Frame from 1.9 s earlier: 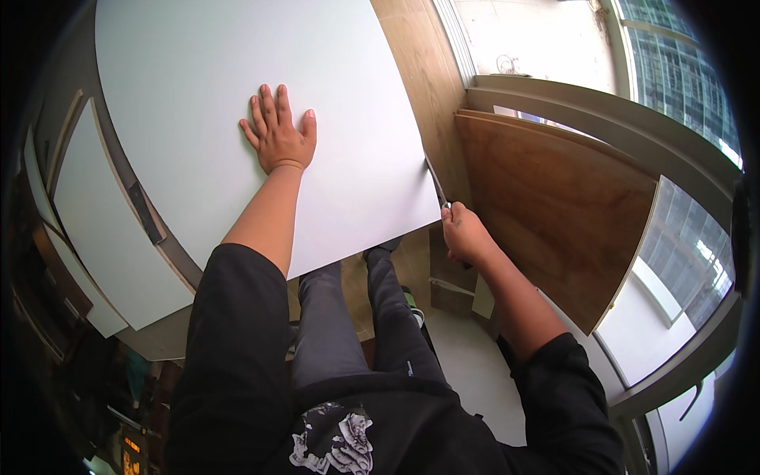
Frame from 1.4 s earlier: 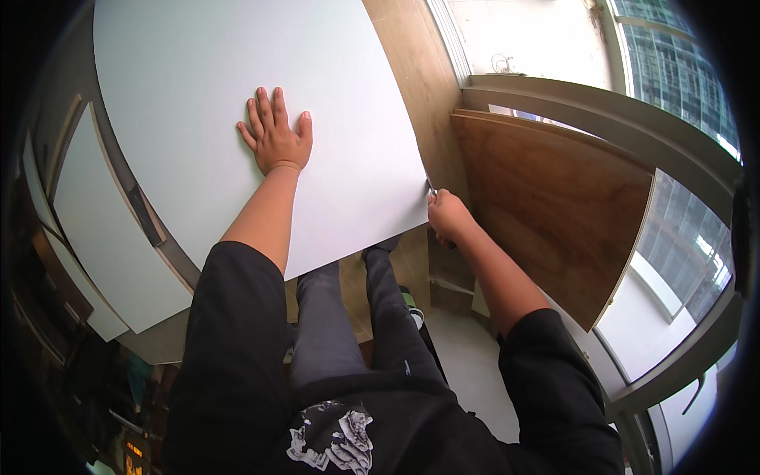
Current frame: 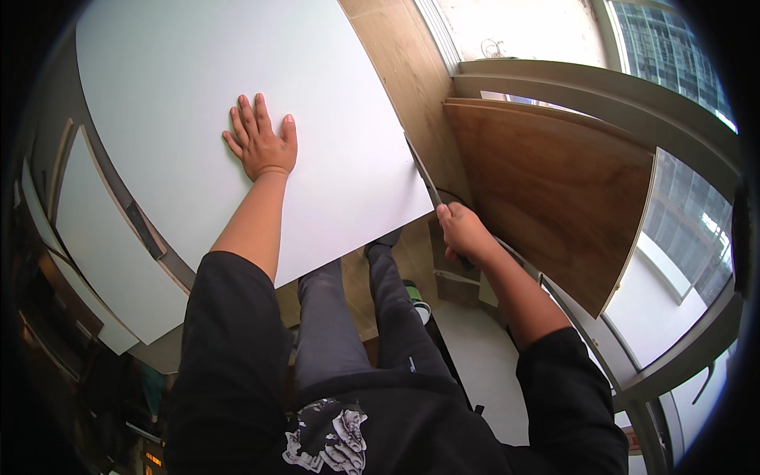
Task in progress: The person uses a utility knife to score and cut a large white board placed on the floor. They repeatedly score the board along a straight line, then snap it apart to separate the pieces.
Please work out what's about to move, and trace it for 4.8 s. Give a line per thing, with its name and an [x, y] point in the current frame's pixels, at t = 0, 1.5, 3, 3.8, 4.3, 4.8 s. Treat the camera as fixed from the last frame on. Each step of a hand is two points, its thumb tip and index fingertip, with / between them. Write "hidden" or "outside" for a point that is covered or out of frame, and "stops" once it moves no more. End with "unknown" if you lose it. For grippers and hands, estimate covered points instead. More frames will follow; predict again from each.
long metal file with black handle: [432, 194] [440, 216] [454, 192] [455, 228] [458, 236] [492, 230]
right hand: [440, 204]/[443, 223] [446, 228]/[450, 246] [447, 211]/[450, 220] [443, 253]/[445, 252] [448, 264]/[446, 266] [476, 249]/[475, 252]

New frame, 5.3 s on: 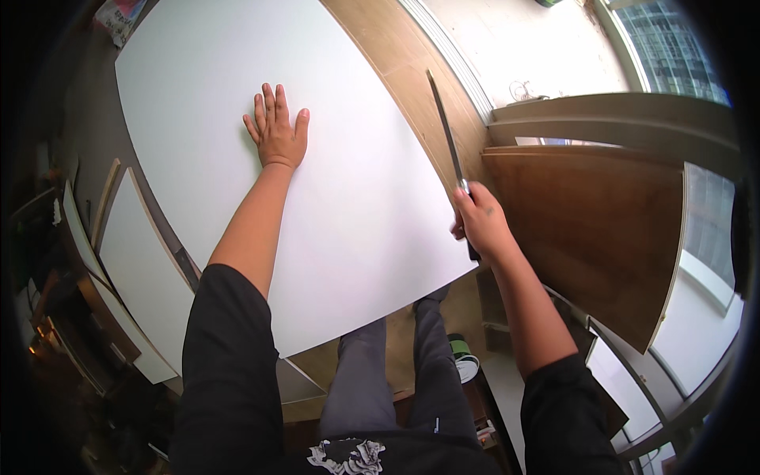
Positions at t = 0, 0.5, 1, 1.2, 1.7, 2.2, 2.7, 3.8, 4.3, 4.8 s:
long metal file with black handle: [457, 166] [391, 92] [392, 88] [393, 86] [395, 88] [401, 74] [391, 79] [401, 96] [404, 104] [406, 109]
right hand: [458, 191]/[458, 202] [395, 97]/[399, 121] [394, 95]/[405, 121] [392, 91]/[406, 116] [391, 90]/[405, 112] [401, 78]/[414, 101] [392, 81]/[403, 102] [400, 98]/[418, 119] [403, 106]/[420, 128] [403, 110]/[421, 133]

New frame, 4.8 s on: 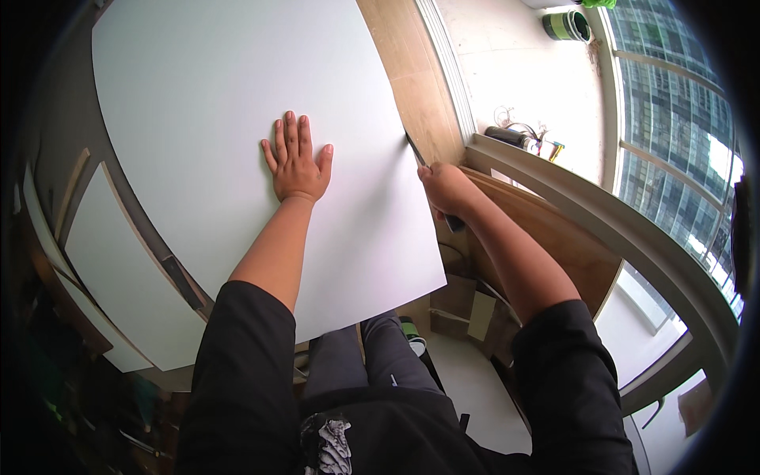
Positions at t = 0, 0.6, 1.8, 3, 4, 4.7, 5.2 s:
long metal file with black handle: [423, 164] [426, 182] [436, 200] [440, 207] [441, 238] [441, 240] [444, 251]
right hand: [423, 168]/[431, 187] [423, 188]/[431, 201] [438, 209]/[443, 226] [441, 213]/[443, 231] [443, 242]/[445, 257] [440, 248]/[442, 262] [446, 259]/[449, 274]

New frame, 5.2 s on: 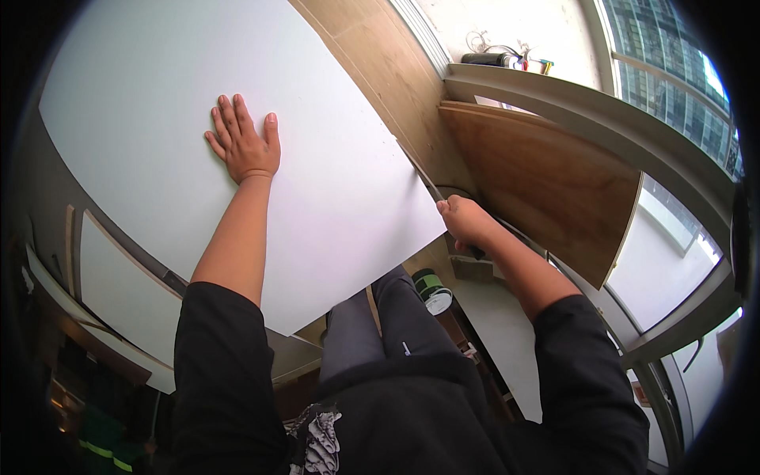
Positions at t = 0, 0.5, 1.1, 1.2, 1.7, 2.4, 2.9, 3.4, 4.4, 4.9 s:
long metal file with black handle: [435, 194] [434, 202] [439, 208] [435, 202] [450, 214] [431, 191] [432, 189] [442, 186] [458, 178] [465, 177]
large white board: [214, 126] [214, 126] [214, 126] [214, 126] [214, 126] [214, 126] [214, 126] [212, 141] [242, 137] [231, 126]
right hand: [439, 201]/[447, 217] [435, 206]/[442, 221] [440, 212]/[448, 229] [438, 212]/[445, 229] [452, 229]/[457, 240] [421, 211]/[420, 208] [421, 210]/[421, 209] [429, 207]/[429, 208] [442, 190]/[442, 190] [447, 185]/[446, 188]

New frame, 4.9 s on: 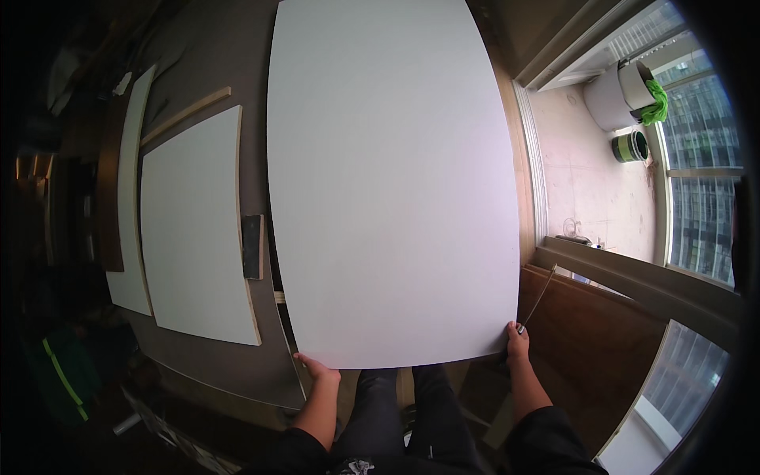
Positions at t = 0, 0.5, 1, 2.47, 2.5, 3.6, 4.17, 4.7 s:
long metal file with black handle: [526, 319] [522, 332] [524, 326] [527, 344] [529, 345] [487, 403] [533, 295] [528, 148]
large white board: [389, 172] [396, 179] [396, 180] [390, 151] stops
left hand: [294, 353]/[313, 342] [292, 348]/[317, 347] [293, 350]/[314, 349] [328, 357]/[339, 365] [336, 362]/[342, 369] [480, 377]/[506, 369] [421, 115]/[401, 90] [438, 138]/[418, 110]
right hand: [511, 320]/[507, 324] [507, 330]/[504, 333] [507, 328]/[505, 333] [511, 349]/[510, 354] [511, 352]/[511, 356] [472, 411]/[475, 409] [528, 313]/[523, 315] [526, 151]/[524, 170]

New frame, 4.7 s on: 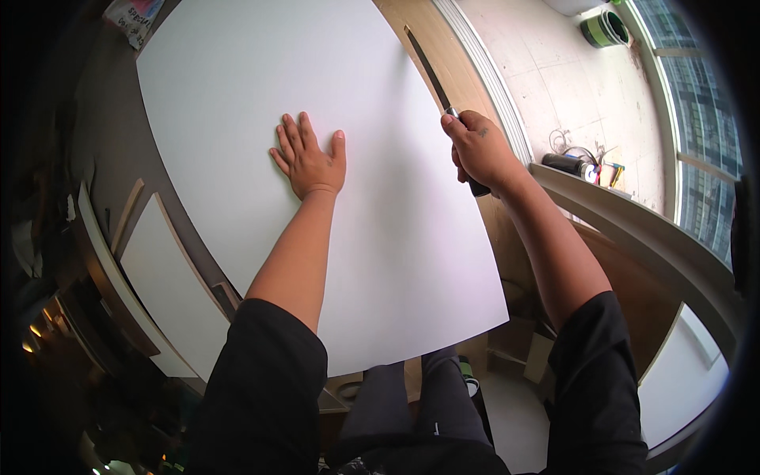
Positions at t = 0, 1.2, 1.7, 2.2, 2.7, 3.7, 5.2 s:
long metal file with black handle: [449, 110] [423, 59] [430, 69] [436, 60] [424, 59] [426, 58] [437, 82]
right hand: [446, 117]/[453, 143] [417, 65]/[436, 86] [421, 75]/[439, 89] [434, 71]/[440, 54] [426, 62]/[425, 53] [423, 53]/[422, 55] [434, 84]/[450, 106]

